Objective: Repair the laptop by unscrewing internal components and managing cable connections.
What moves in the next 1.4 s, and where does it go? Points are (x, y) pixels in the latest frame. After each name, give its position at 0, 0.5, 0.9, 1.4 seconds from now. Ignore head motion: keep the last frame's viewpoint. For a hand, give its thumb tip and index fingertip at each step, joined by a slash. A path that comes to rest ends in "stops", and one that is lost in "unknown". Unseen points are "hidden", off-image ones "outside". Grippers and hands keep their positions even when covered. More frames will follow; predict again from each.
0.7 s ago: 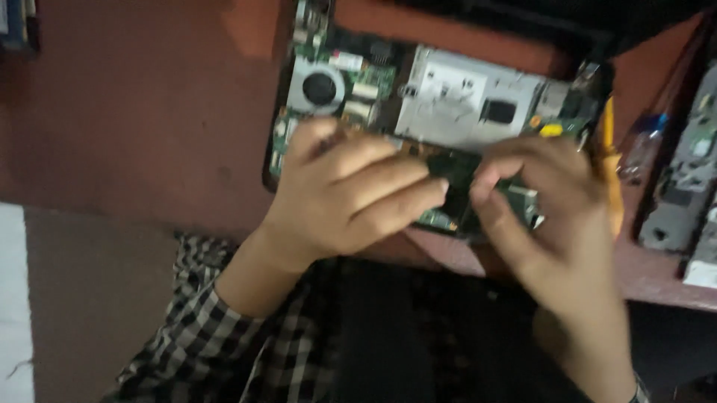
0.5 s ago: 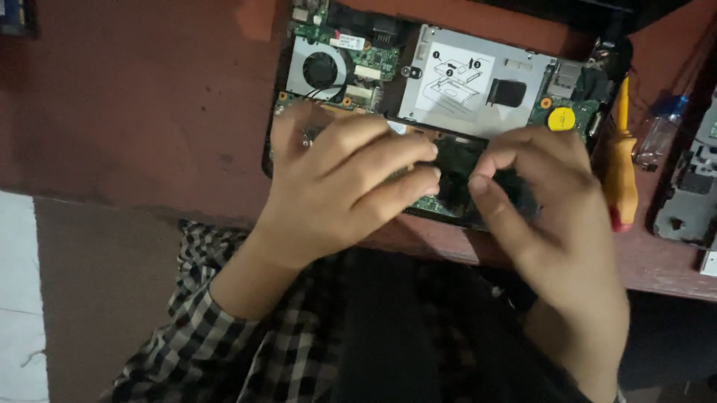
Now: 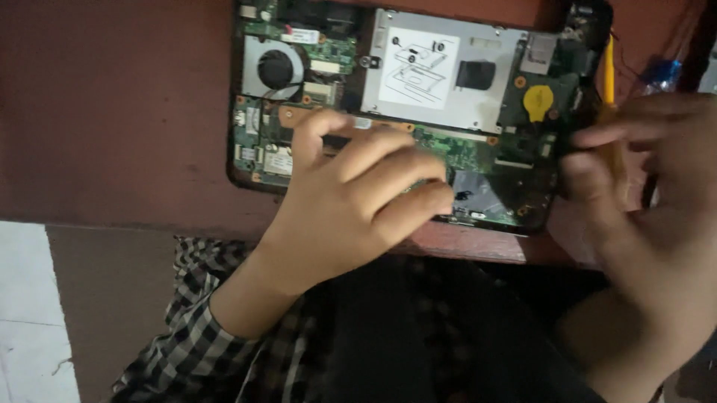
small dark green circuit board: (571, 137) (488, 195) (479, 193) (487, 193)
left hand: (439, 157)/(441, 192) (468, 203)/(460, 218) (451, 177)/(449, 204) (456, 180)/(447, 207)
right hand: (571, 152)/(583, 141) (480, 229)/(486, 210) (478, 221)/(489, 206) (497, 223)/(500, 205)

